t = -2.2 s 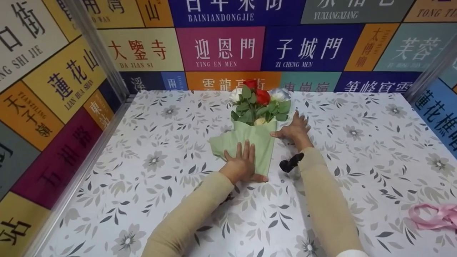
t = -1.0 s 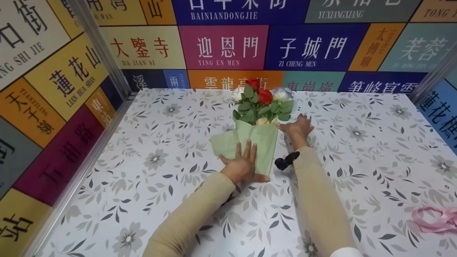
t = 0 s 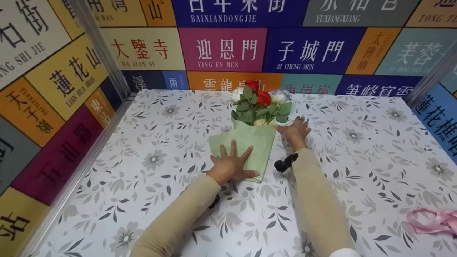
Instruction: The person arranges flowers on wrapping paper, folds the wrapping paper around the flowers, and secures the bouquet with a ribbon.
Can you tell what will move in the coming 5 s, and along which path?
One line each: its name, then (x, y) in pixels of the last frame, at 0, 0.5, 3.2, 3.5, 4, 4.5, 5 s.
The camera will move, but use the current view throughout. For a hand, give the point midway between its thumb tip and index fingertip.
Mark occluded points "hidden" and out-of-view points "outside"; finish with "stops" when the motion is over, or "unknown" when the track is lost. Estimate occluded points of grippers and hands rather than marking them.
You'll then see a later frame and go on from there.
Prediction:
rose bouquet in green wrapping paper: (253, 131) (253, 131) (207, 127) (185, 127) (160, 128) (154, 127) (155, 127)
pink satin ribbon: (434, 221) (434, 221) hidden hidden hidden (405, 206) (366, 188)
left hand: (259, 156) (258, 156) (217, 150) (196, 151) (171, 153) (166, 150) (214, 141)

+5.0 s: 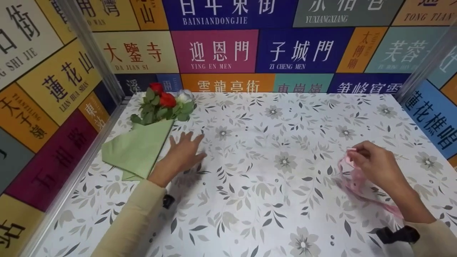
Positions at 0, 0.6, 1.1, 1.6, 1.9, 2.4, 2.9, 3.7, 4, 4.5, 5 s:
pink satin ribbon: (357, 182) (303, 170) (291, 167) (275, 144) (263, 143) (252, 154) (239, 154) (244, 185) (247, 180) (252, 181) (251, 181)
left hand: (208, 141) (270, 145) (271, 140) (239, 139) (206, 140) (157, 146) (112, 152) (105, 180) (97, 185) (101, 179) (108, 161)
right hand: (353, 149) (299, 140) (286, 139) (302, 147) (321, 145) (351, 159) (363, 151) (375, 161) (407, 173) unknown

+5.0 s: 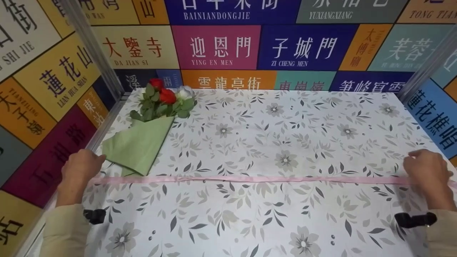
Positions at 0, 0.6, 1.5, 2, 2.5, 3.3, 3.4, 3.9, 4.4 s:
rose bouquet in green wrapping paper: (149, 126) (149, 126) (149, 126) (149, 126) (149, 126) (161, 126) (162, 126) (174, 122) (193, 110)
left hand: (108, 158) (128, 139) (139, 142) (140, 148) (141, 150) (160, 153) (162, 152) (174, 143) (188, 124)
right hand: (410, 153) (327, 134) (214, 141) (177, 146) (166, 146) (174, 139) (178, 139) (193, 137) (212, 127)

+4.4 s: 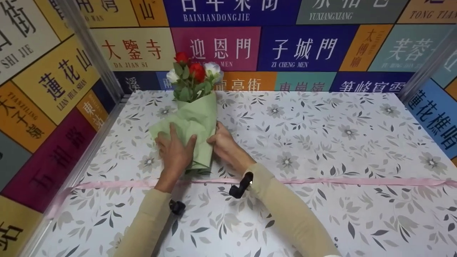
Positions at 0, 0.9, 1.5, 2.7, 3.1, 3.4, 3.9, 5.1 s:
rose bouquet in green wrapping paper: (193, 113) (222, 105) (244, 99) (277, 120) (282, 139) (283, 146) (281, 158) (280, 163)
left hand: (189, 126) (216, 118) (241, 121) (268, 128) (266, 138) (268, 145) (267, 157) (242, 166)
right hand: (212, 129) (239, 128) (262, 127) (289, 130) (294, 143) (294, 149) (291, 159) (327, 166)

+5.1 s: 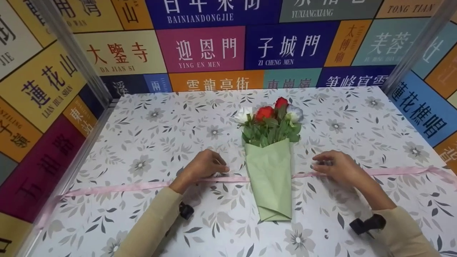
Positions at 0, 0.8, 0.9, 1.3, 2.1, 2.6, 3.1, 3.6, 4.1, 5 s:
pink satin ribbon: (246, 179) (246, 179) (246, 179) (244, 174) (244, 163) (244, 159) (243, 158) (242, 160) (243, 157) (245, 149)
left hand: (232, 164) (223, 176) (223, 175) (229, 162) (242, 145) (241, 137) (234, 131) (231, 131) (234, 131) (241, 131)
right hand: (316, 160) (364, 170) (365, 172) (362, 165) (353, 154) (345, 152) (347, 163) (345, 147) (325, 128) (272, 124)

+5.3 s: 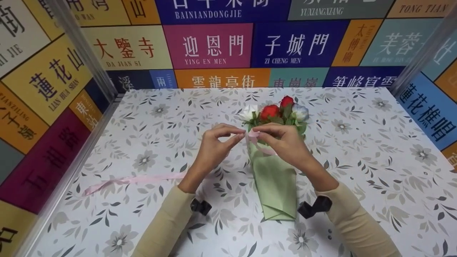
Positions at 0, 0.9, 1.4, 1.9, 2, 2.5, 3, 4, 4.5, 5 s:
pink satin ribbon: (252, 143) (247, 148) (245, 149) (259, 147) (260, 146) (266, 149) (269, 157) (273, 165) stops
left hand: (248, 130) (247, 128) (248, 129) (250, 132) (250, 133) (245, 141) (236, 152) (205, 160) (214, 161) (221, 156)
right hand: (259, 129) (250, 138) (250, 143) (283, 123) (285, 122) (320, 128) (336, 144) (359, 162) (362, 161) (369, 149)

